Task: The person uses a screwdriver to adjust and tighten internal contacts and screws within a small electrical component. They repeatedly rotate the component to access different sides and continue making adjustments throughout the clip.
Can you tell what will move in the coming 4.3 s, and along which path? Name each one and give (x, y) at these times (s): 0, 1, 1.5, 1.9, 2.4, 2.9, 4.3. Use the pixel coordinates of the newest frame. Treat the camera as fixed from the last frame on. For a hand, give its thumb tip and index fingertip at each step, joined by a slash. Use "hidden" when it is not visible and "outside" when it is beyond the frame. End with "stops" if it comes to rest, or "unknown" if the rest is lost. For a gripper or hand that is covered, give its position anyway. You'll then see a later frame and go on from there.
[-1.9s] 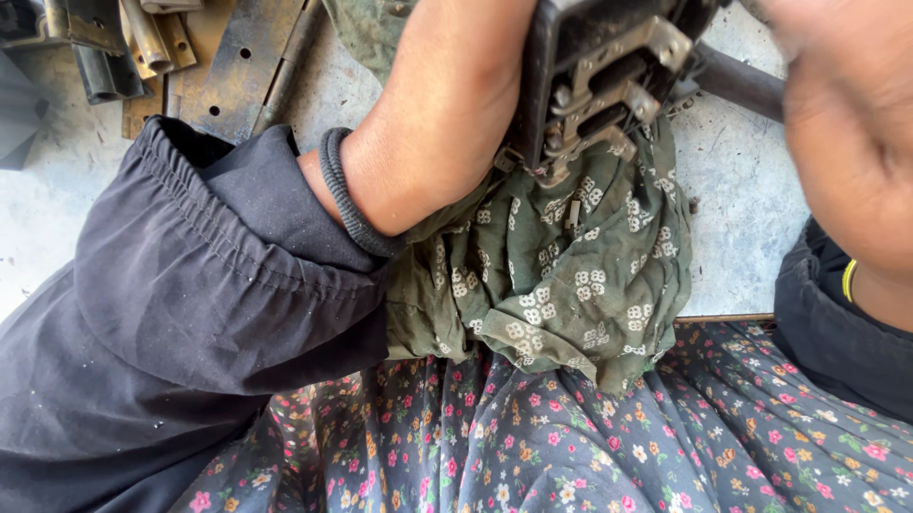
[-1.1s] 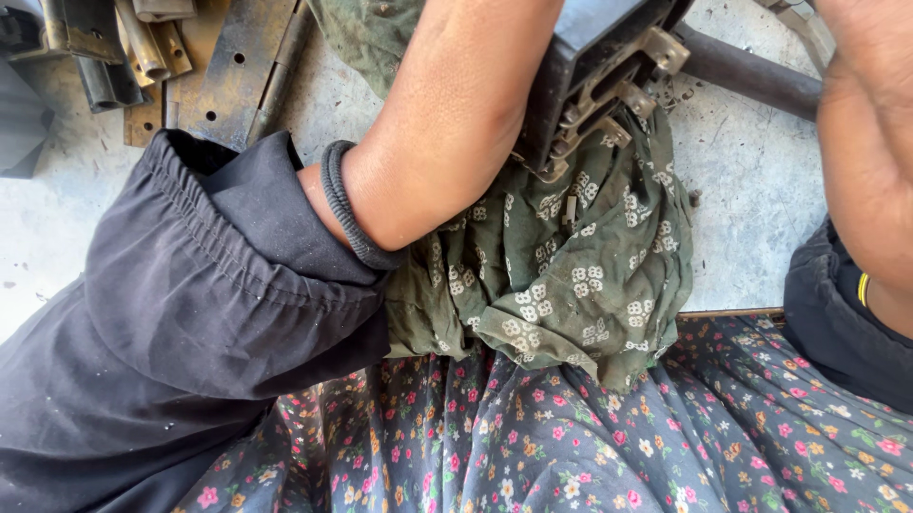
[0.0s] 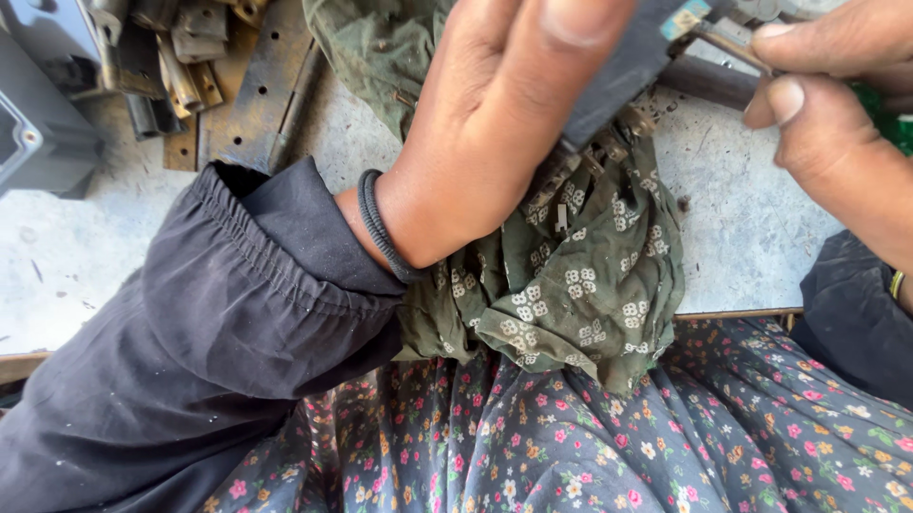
black electrical component with metal contacts: (628, 71) (669, 47) (713, 74) (752, 67) outside outside outside
green screwdriver with yellow collar: (863, 103) (837, 70) (861, 99) (872, 80) (868, 16) outside outside
left hand: (578, 89)/(600, 12) outside outside/(687, 14) outside outside outside outside
right hand: (795, 104)/(781, 56) (790, 68)/(807, 16) (810, 76)/(808, 40) (820, 94)/(799, 61) outside outside outside

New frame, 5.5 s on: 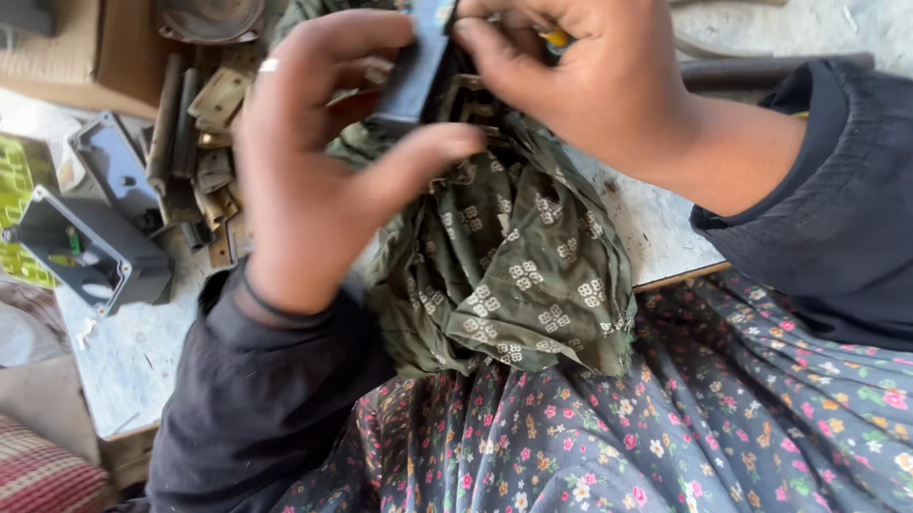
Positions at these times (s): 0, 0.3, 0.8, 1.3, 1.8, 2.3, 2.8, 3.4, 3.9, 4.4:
black electrical component with metal contacts: (432, 71) (443, 86) (450, 88) (447, 95) (445, 99) (464, 100) (461, 102) (426, 85) (427, 89) (428, 82)
green screwdriver with yellow collar: (556, 38) (559, 44) (564, 55) (550, 64) (548, 67) (554, 65) (561, 58) (547, 67) (541, 59) (536, 64)
left hand: (469, 135)/(393, 38) (377, 91)/(374, 68) (375, 96)/(372, 100) (374, 109)/(380, 112) (376, 113)/(374, 105) (407, 140)/(399, 125) (477, 217)/(406, 12) (447, 129)/outside (446, 132)/(398, 31) (437, 126)/(401, 47)
right hand: (479, 30)/(488, 28) (484, 49)/(487, 41) (488, 58)/(485, 36) (477, 63)/(487, 59) (478, 62)/(517, 74) (476, 57)/(506, 54) (483, 56)/(503, 46) (482, 69)/(488, 45) (488, 58)/(469, 22) (493, 65)/(472, 38)

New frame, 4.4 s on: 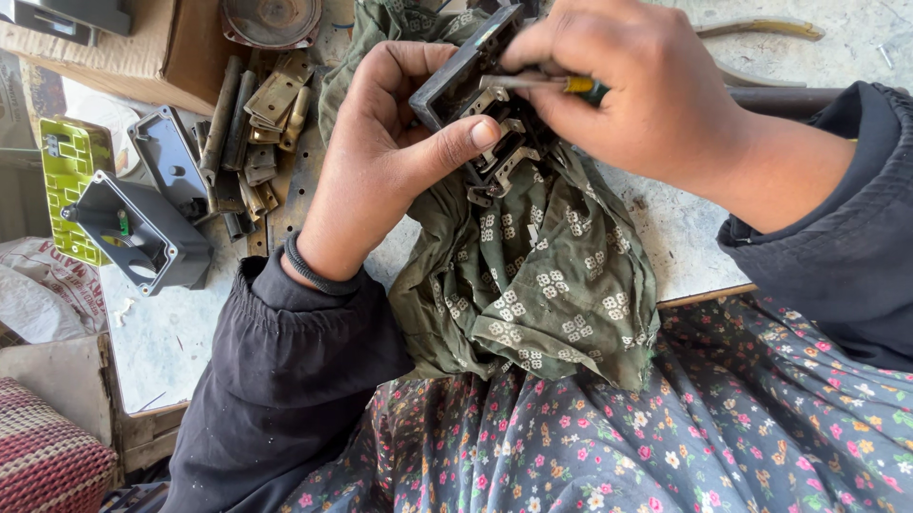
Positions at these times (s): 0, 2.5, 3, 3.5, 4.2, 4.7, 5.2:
black electrical component with metal contacts: (478, 97) (374, 7) (372, 4) outside (367, 7) (363, 12) (357, 9)
green screwdriver with yellow collar: (579, 86) (583, 40) (583, 40) (583, 40) (583, 40) (573, 34) (570, 12)
left hand: (484, 136)/(455, 65) (371, 55)/outside (370, 51)/outside (363, 33)/outside (331, 37)/outside (318, 40)/outside (306, 36)/outside

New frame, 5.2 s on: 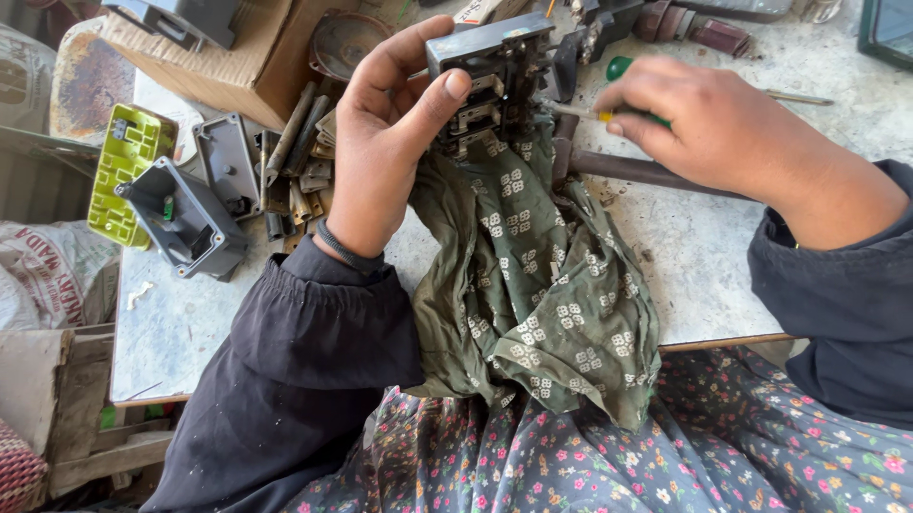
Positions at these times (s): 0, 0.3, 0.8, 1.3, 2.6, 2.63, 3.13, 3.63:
black electrical component with metal contacts: (491, 78) (493, 77) (497, 79) (493, 74) (468, 123) (466, 127) (462, 129) (469, 116)
green screwdriver with yellow collar: (622, 118) (647, 51) (626, 80) (585, 74) (574, 139) (581, 152) (578, 145) (554, 118)
left hand: (455, 85)/(442, 24) (457, 86)/(445, 27) (461, 88)/(449, 27) (465, 99)/(444, 28) (492, 148)/(483, 70) (490, 146)/(486, 75) (479, 151)/(492, 49) (449, 87)/(494, 62)
right hand: (616, 132)/(608, 104) (652, 66)/(644, 45) (626, 96)/(611, 59) (608, 115)/(582, 58) (561, 165)/(543, 117) (563, 169)/(544, 122) (560, 160)/(533, 138) (560, 157)/(539, 99)

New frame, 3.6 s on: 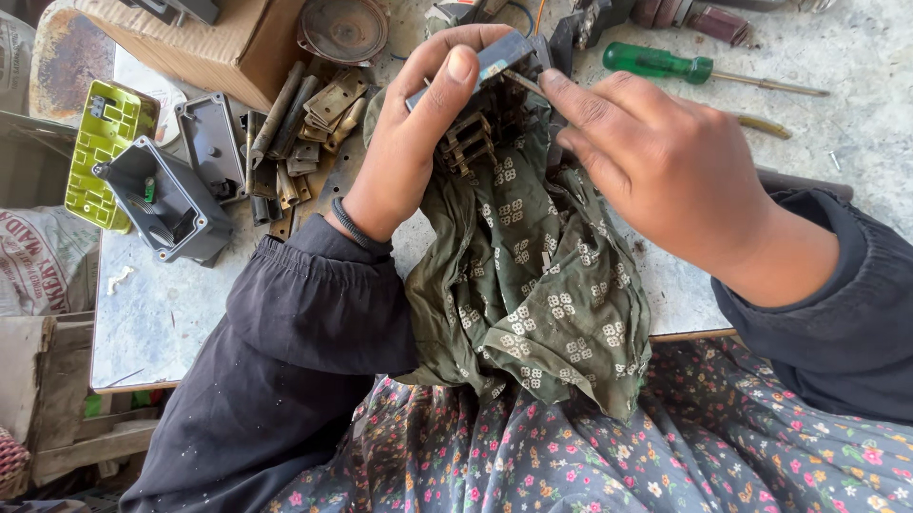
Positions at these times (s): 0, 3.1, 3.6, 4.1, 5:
black electrical component with metal contacts: (478, 97) (584, 115) (500, 121) (476, 118) (465, 125)
green screwdriver with yellow collar: (564, 103) (569, 145) (569, 145) (569, 145) (591, 131)
left hand: (461, 64)/(504, 42) (467, 128)/(484, 97) (426, 94)/(486, 89) (386, 77)/(481, 95) (380, 92)/(452, 84)
right hand: (567, 143)/(550, 82) (599, 146)/(601, 96) (526, 181)/(486, 174) (562, 180)/(559, 154) (612, 142)/(625, 129)

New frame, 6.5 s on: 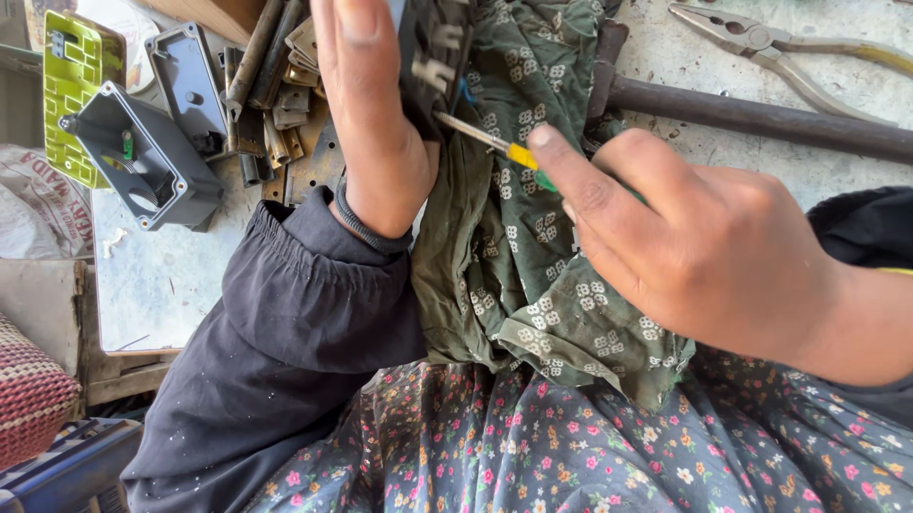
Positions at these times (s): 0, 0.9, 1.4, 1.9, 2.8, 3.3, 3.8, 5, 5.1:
black electrical component with metal contacts: (432, 57) (431, 68) (457, 80) (463, 79) (553, 101) (549, 109) (611, 107) (649, 87) (647, 98)
green screwdriver with yellow collar: (534, 164) (567, 180) (565, 195) (564, 195) (620, 180) (659, 146) hidden hidden hidden
left hand: (406, 59)/(364, 2) (447, 66)/outside (415, 90)/(399, 18) (399, 59)/(431, 3) (534, 220)/(538, 6) (578, 263)/(522, 7) (575, 213)/(511, 23) (543, 131)/(589, 80) (539, 127)/(593, 73)
right hand: (593, 216)/(545, 143) (601, 235)/(541, 176) (596, 253)/(534, 186) (587, 240)/(543, 170) (565, 220)/(550, 204) (611, 195)/(595, 187) (699, 149)/(655, 130) (680, 93)/(628, 17) (701, 12)/(611, 3)

